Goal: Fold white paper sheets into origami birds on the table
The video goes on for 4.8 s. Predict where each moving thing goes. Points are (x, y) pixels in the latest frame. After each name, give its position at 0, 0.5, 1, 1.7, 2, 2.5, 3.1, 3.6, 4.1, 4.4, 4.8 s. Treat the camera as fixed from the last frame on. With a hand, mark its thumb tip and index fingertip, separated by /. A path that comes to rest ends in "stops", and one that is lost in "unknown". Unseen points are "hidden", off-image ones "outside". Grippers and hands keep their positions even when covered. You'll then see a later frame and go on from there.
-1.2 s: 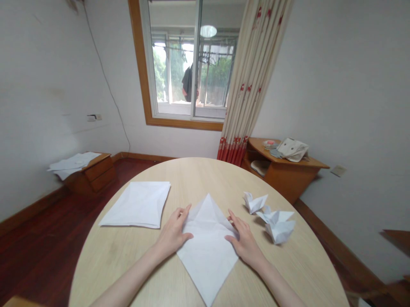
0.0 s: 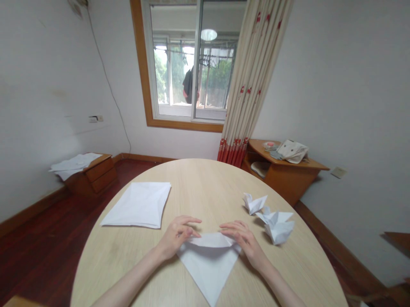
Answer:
white square paper sheet: (210, 258) (212, 261) (210, 262) (210, 254) (210, 254) (215, 243) (214, 244) (215, 245) (214, 246) stops
left hand: (193, 228)/(201, 238) (203, 249)/(209, 242) (199, 249)/(209, 245) (201, 249)/(206, 232) (201, 249)/(204, 231) (178, 229)/(191, 220) (182, 223)/(188, 220) (179, 226)/(192, 216) (206, 255)/(204, 229) (206, 255)/(204, 228) (207, 266)/(204, 229)
right hand: (233, 232)/(220, 235) (221, 241)/(215, 243) (216, 250)/(206, 243) (214, 245)/(208, 227) unknown

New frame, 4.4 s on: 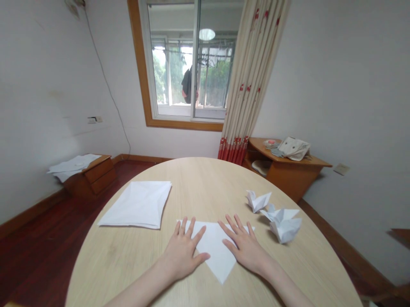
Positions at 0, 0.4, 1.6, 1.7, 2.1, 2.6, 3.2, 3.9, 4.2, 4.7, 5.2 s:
white square paper sheet: (217, 246) (215, 246) (217, 251) (217, 252) (217, 256) (216, 248) (214, 242) (214, 241) stops
left hand: (210, 256)/(206, 227) (210, 268)/(206, 228) (206, 263)/(209, 236) (207, 260)/(210, 237) (205, 240)/(207, 222) (194, 225)/(200, 208) (207, 255)/(212, 241) (214, 262)/(213, 240) (214, 266)/(209, 235) (199, 240)/(206, 230) (197, 239)/(195, 208)
right hand: (222, 239)/(218, 223) (222, 239)/(217, 223) (224, 244)/(216, 227) (224, 244)/(216, 228) (235, 245)/(220, 232) (236, 229)/(230, 213) (233, 231)/(228, 209) (230, 240)/(215, 228) (227, 244)/(216, 232) (223, 243)/(217, 234) (226, 235)/(220, 220)

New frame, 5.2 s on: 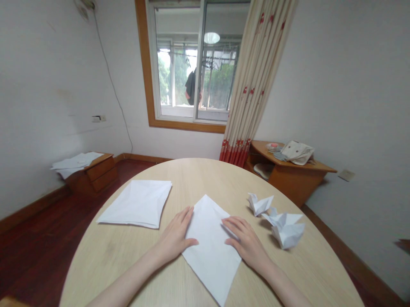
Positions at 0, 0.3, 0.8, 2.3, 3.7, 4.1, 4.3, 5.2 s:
white square paper sheet: (211, 242) (212, 242) (213, 243) (226, 268) (214, 258) (214, 259) (213, 256) (211, 253)
left hand: (196, 240)/(195, 209) (196, 241)/(195, 207) (196, 242)/(188, 200) (210, 272)/(216, 255) (203, 254)/(214, 239) (203, 254)/(212, 238) (199, 253)/(210, 237) (204, 255)/(210, 237)
right hand: (226, 237)/(220, 222) (227, 236)/(230, 209) (227, 236)/(234, 207) (244, 237)/(228, 244) (221, 249)/(210, 241) (226, 245)/(216, 238) (233, 238)/(224, 231) (243, 234)/(240, 234)

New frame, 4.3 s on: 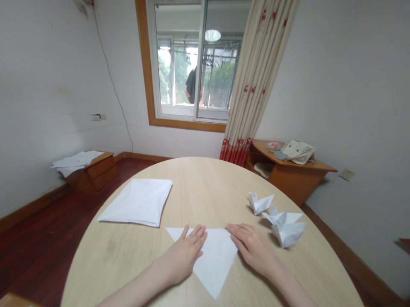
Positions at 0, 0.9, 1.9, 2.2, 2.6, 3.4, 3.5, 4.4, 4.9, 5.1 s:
left hand: (199, 251)/(211, 235) (205, 253)/(211, 235) (206, 254)/(209, 234) (205, 254)/(211, 234) (206, 257)/(209, 234) (206, 285)/(207, 234) (206, 284)/(207, 236) (203, 267)/(207, 238) (202, 240)/(205, 221) (197, 231)/(202, 213)
right hand: (234, 236)/(224, 229) (243, 232)/(240, 232) (220, 246)/(213, 232) (216, 249)/(210, 232) (217, 251)/(215, 229) (220, 252)/(216, 228) (220, 253)/(216, 228) (221, 248)/(217, 228) (236, 236)/(227, 213) (235, 234)/(231, 211)

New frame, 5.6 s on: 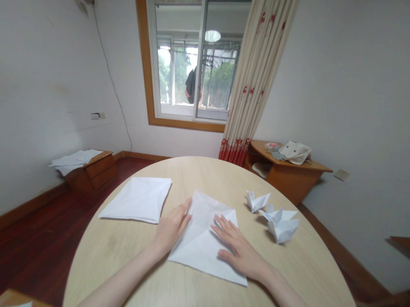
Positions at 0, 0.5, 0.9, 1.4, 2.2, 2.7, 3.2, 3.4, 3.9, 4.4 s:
white square paper sheet: (206, 236) (208, 237) (207, 237) (208, 237) (208, 237) (209, 234) (209, 228) stops
left hand: (188, 216)/(192, 199) (195, 239)/(203, 228) (195, 244)/(205, 231) (202, 287)/(207, 232) (204, 279)/(206, 232) (206, 281)/(205, 232) (205, 273)/(208, 236) (207, 260)/(212, 245) (203, 252)/(200, 255) (204, 249)/(200, 255)
right hand: (215, 253)/(210, 226) (220, 279)/(207, 236) (225, 299)/(207, 242) outside/(208, 244) outside/(209, 246) (224, 274)/(231, 274) (228, 240)/(232, 248) (230, 231)/(232, 241) (232, 224)/(232, 229) (234, 223)/(231, 217)

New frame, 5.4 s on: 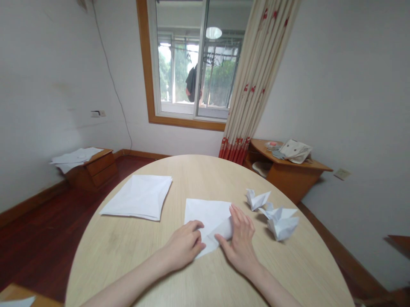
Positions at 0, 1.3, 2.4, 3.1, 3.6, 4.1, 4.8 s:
left hand: (203, 244)/(201, 248) (209, 263)/(216, 246) (208, 263)/(211, 240) (203, 251)/(212, 241) stops
right hand: (219, 231)/(231, 209) (217, 230)/(227, 207) (222, 234)/(227, 238) (222, 237)/(226, 246) (220, 247)/(224, 256) (216, 259)/(220, 267) (209, 282)/(215, 284)

